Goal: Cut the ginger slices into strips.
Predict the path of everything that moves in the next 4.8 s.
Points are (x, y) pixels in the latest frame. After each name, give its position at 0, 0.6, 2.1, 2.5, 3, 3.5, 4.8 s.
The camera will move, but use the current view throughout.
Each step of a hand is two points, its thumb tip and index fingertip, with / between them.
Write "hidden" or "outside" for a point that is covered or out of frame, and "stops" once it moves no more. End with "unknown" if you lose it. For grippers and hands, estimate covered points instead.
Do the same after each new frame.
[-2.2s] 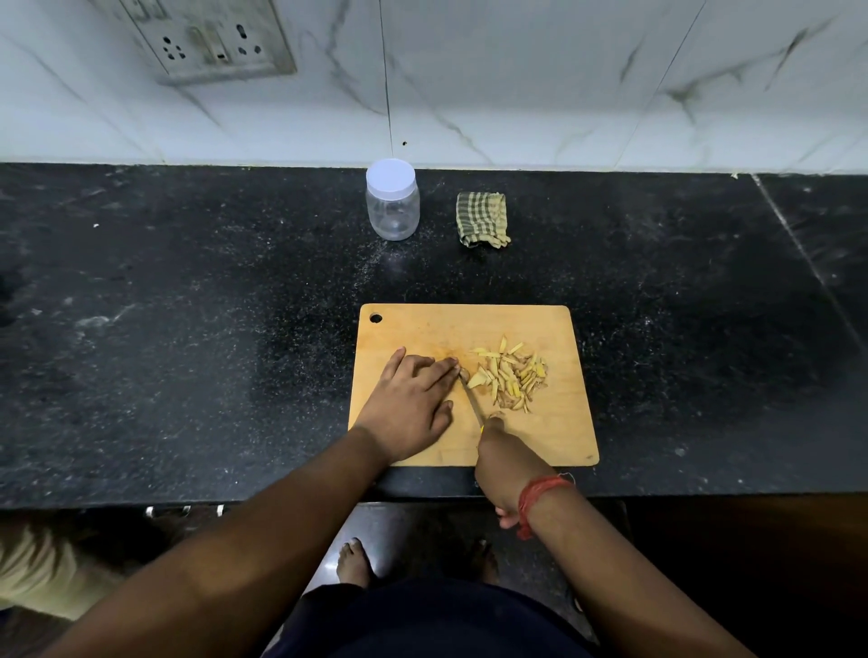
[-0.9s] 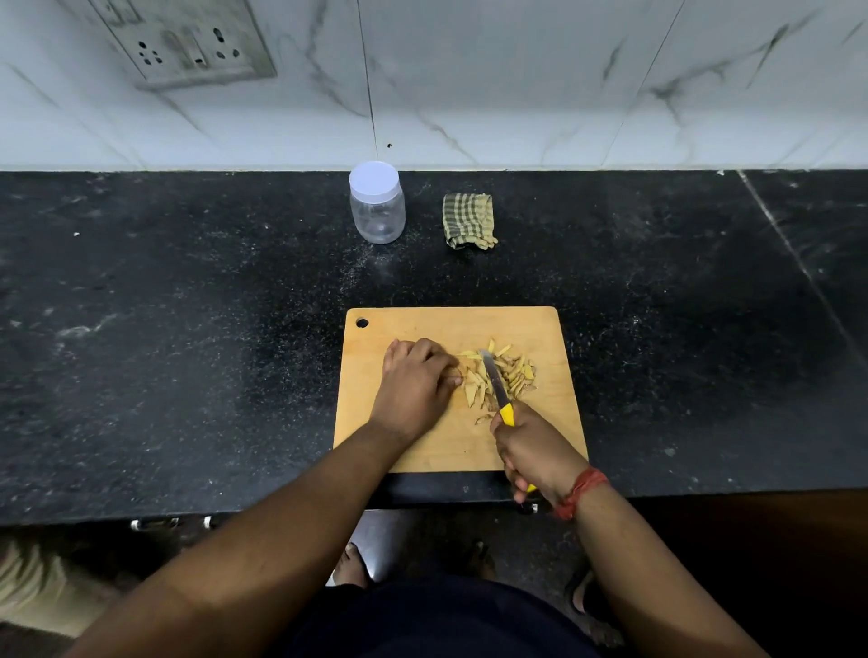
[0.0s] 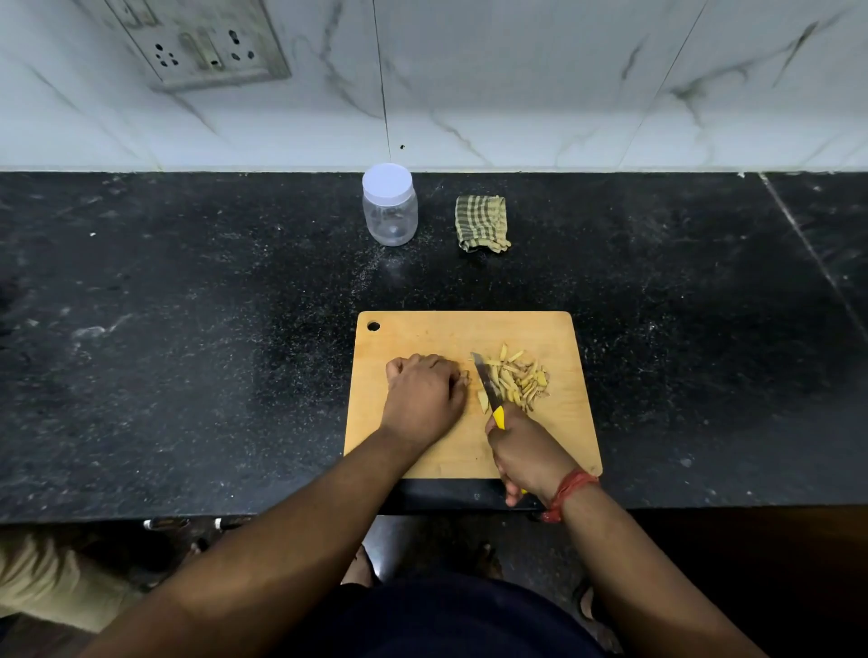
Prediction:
yellow-handled knife: (495, 404) (488, 405) (474, 420) (471, 416) (475, 434) (483, 445) (530, 385)
left hand: (461, 377)/(454, 382) (451, 387)/(446, 385) (455, 397)/(450, 393) (453, 397)/(450, 395) (453, 395)/(451, 391) (453, 398)/(450, 395) (492, 411)/(475, 383)
right hand: (491, 426)/(485, 429) (488, 427)/(484, 425) (478, 446)/(470, 437) (482, 464)/(478, 413) (487, 479)/(491, 441) (493, 488)/(484, 457) (527, 411)/(519, 404)

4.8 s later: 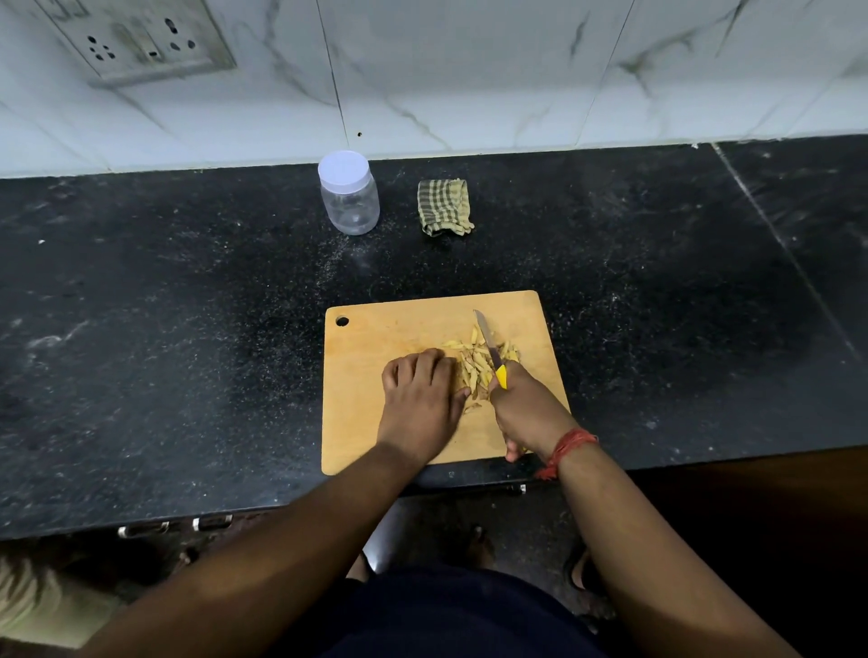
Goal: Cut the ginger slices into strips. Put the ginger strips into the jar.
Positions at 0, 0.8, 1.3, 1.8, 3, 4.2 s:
yellow-handled knife: (496, 361) (554, 355) (559, 364) (558, 372) (523, 353) (523, 353)
clear plastic jar: (351, 205) (351, 205) (351, 205) (351, 205) (351, 205) (369, 230)
pale lavender jar lid: (343, 170) (343, 170) (343, 170) (343, 170) (343, 170) (358, 185)
left hand: (463, 390)/(445, 365) (467, 379)/(450, 336) (469, 371)/(449, 322) (467, 375)/(447, 325) (373, 264)/(341, 224) (397, 244)/(334, 189)
right hand: (495, 386)/(487, 380) (544, 364)/(553, 369) (549, 376)/(561, 367) (543, 379)/(559, 369) (395, 263)/(419, 221) (353, 188)/(358, 167)

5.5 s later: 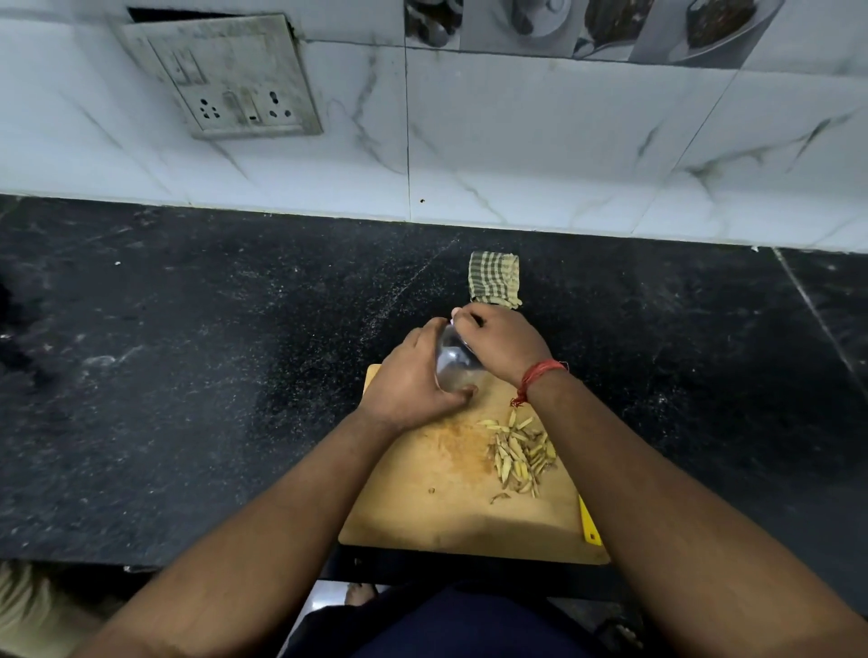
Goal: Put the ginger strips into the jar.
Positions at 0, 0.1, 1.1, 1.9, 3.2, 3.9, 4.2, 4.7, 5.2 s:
clear plastic jar: (457, 360) (458, 357) (432, 355) (397, 369) (404, 381) stops
pale lavender jar lid: (461, 317) (464, 315) (461, 321) (460, 372) (461, 385) stops
bunch of ginger strips: (519, 453) (519, 453) (519, 453) (519, 453) hidden (488, 382) (412, 357) (404, 389) (404, 390)
left hand: (474, 387)/(446, 315) (475, 386)/(450, 316) (456, 388)/(418, 318) (429, 396)/(383, 344) (436, 411)/(391, 356) stops
right hand: (456, 311)/(458, 333) (459, 310)/(459, 329) (457, 348)/(428, 310) (456, 404)/(468, 369) (503, 441)/(477, 414) (489, 389)/(472, 393) (412, 331)/(402, 335) (468, 362)/(466, 355) (490, 443)/(469, 422)

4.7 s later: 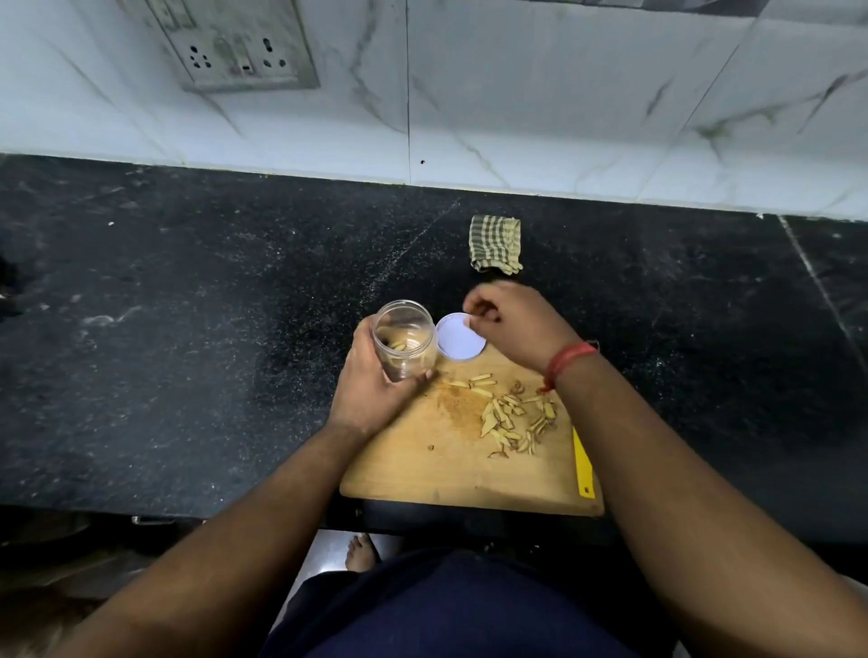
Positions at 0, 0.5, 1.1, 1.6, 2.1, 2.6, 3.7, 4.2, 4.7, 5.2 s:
right hand: (468, 321)/(466, 314) (488, 403)/(468, 383) (486, 387)/(473, 382) (416, 305)/(401, 307) (486, 396)/(485, 356) (477, 411)/(466, 400) (419, 314)/(401, 313) (501, 424)/(494, 374) (479, 406)/(467, 386) (466, 417)/(452, 408)

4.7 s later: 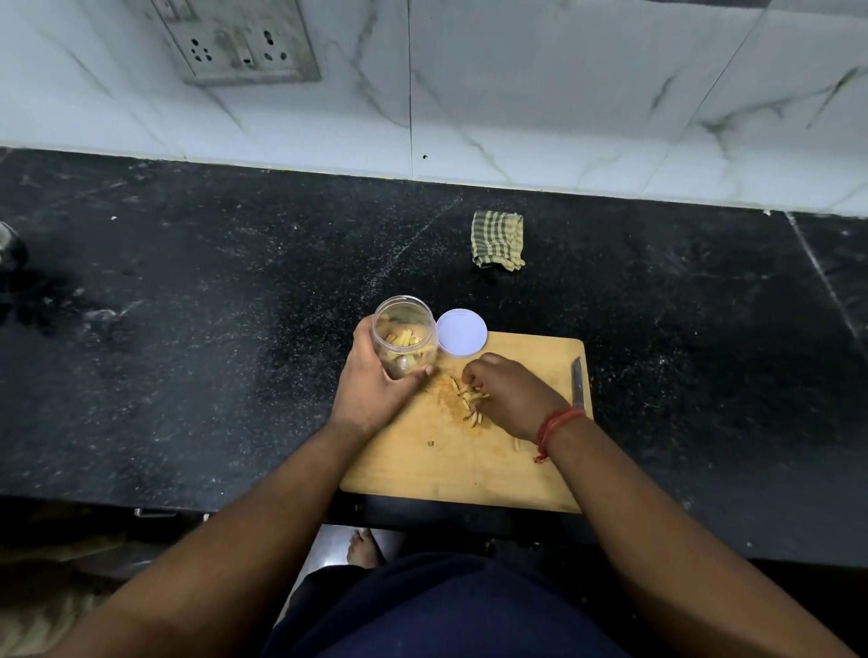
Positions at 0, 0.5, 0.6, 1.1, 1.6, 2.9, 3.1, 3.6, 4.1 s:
right hand: (479, 402)/(468, 382) (467, 413)/(452, 404) (469, 413)/(457, 407) (452, 355)/(446, 356) (392, 323)/(382, 321) (472, 421)/(452, 417) (464, 419)/(450, 414) (435, 296)/(427, 291) (531, 356)/(522, 354)

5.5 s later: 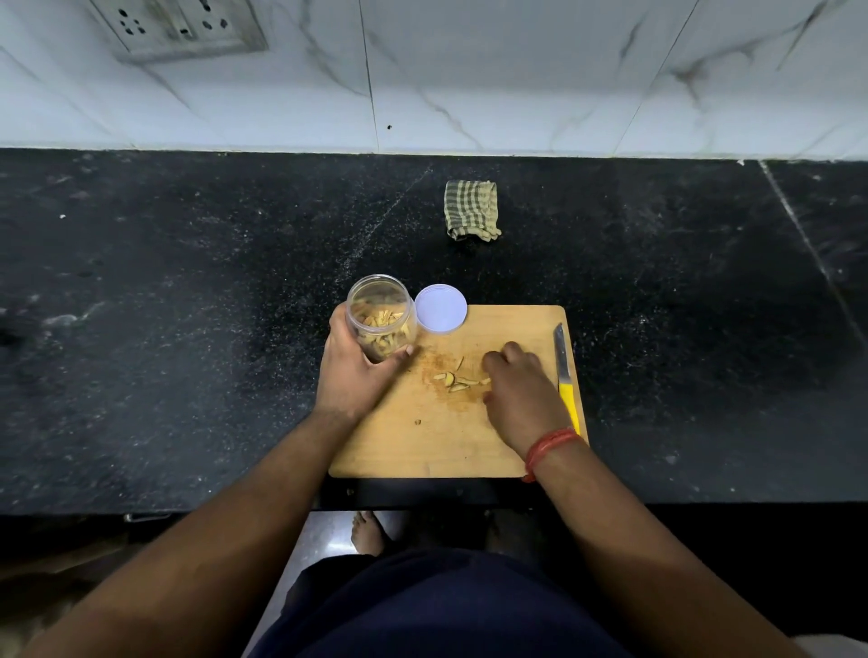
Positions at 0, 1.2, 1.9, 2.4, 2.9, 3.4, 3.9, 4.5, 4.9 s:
right hand: (495, 394)/(486, 367) (472, 401)/(454, 392) (460, 329)/(453, 325) (415, 254)/(403, 262) (519, 379)/(505, 367) (497, 384)/(479, 363) (468, 388)/(447, 356) (466, 404)/(447, 396) (465, 381)/(447, 379)

